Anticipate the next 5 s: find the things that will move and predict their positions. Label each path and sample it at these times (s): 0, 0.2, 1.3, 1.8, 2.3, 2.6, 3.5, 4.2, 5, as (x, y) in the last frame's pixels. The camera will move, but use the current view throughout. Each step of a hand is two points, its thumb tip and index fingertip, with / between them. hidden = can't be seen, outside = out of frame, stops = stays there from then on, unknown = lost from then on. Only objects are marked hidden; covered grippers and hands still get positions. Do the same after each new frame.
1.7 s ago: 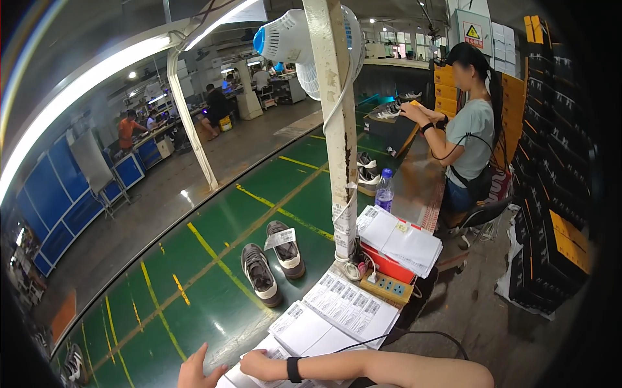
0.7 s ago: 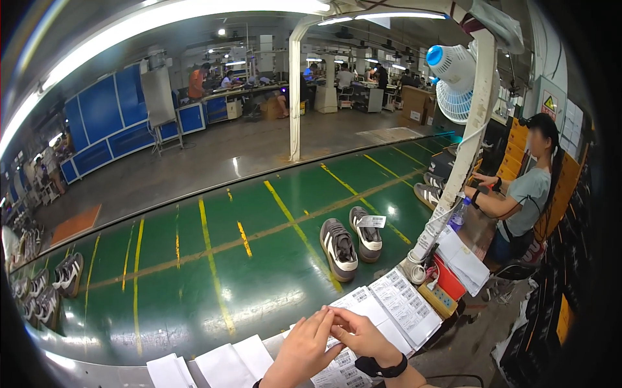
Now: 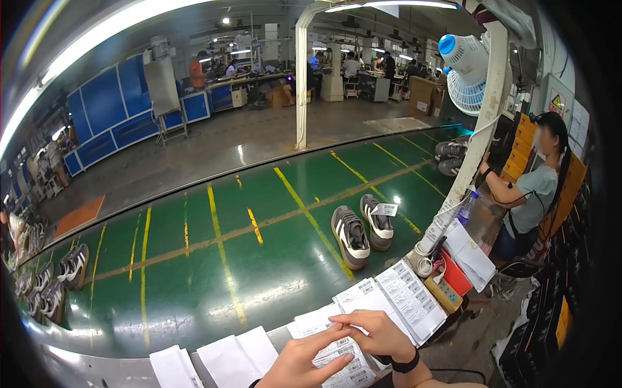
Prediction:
left hand: (352, 361)/(351, 333) (349, 374)/(352, 348) (266, 323)/(254, 308) (281, 301)/(281, 308) (253, 282)/(258, 290) (249, 281)/(253, 288) (259, 287)/(262, 290) (245, 288)/(249, 291) (246, 285)/(248, 289)
right hand: (343, 331)/(336, 321) (341, 330)/(337, 318) (315, 359)/(321, 343) (315, 361)/(317, 340) (315, 363)/(318, 340) (319, 364)/(317, 335) stops

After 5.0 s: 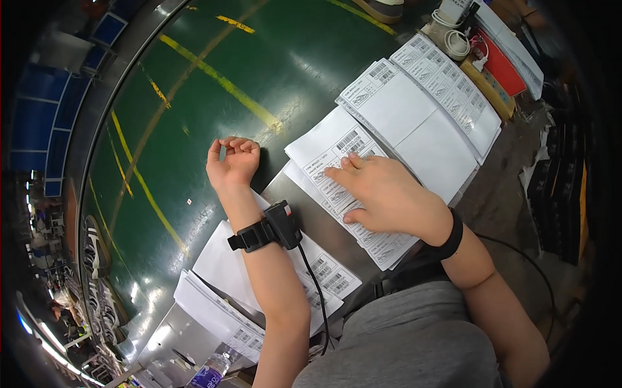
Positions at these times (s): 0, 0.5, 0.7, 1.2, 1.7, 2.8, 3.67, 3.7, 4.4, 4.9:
left hand: (216, 140)/(221, 142) (209, 141)/(214, 144) (201, 145)/(207, 148) (211, 145)/(217, 149) (218, 146)/(224, 151) (219, 145)/(224, 146) (217, 149)/(222, 152) stops
right hand: (351, 214)/(334, 170) (347, 212)/(338, 167) (341, 210)/(333, 166) (336, 210)/(337, 179) (336, 211)/(340, 180) (358, 217)/(343, 199) (359, 232)/(346, 208) (359, 232)/(346, 207) (327, 94)/(330, 112) (325, 106)/(318, 116)

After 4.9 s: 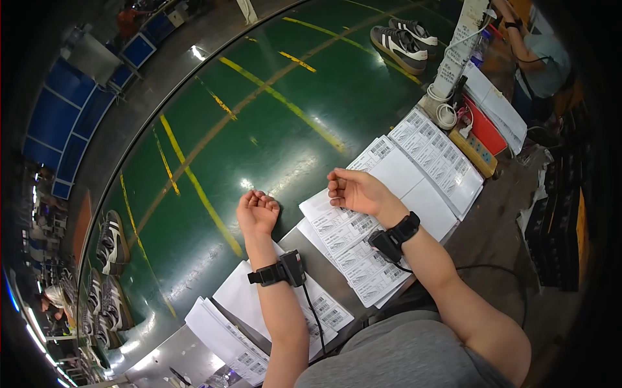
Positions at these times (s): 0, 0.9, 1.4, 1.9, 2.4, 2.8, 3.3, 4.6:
left hand: (250, 191)/(254, 193) (277, 185)/(279, 182) (303, 200)/(309, 191) (301, 198)/(307, 193) (299, 193)/(306, 196) (300, 193)/(304, 194) (301, 198)/(306, 198) (297, 198)/(301, 195)
right hand: (339, 170)/(333, 177) (337, 173)/(328, 182) (330, 184)/(313, 191) (330, 187)/(311, 188) (330, 182)/(313, 191) (330, 183)/(313, 192) (330, 185)/(314, 194) (323, 187)/(308, 195)

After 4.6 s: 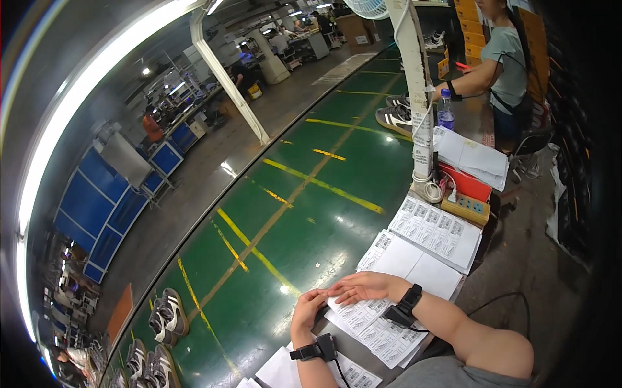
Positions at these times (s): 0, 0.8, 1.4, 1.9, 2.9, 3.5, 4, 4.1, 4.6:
left hand: (325, 294)/(329, 292) (336, 287)/(341, 285) (336, 288)/(342, 286) (336, 291)/(340, 290) (332, 295)/(337, 294) (325, 306)/(325, 298) (323, 303)/(325, 294) stops
right hand: (342, 282)/(332, 290) (353, 273)/(344, 282) (353, 273)/(344, 281) (350, 277)/(341, 285) unknown

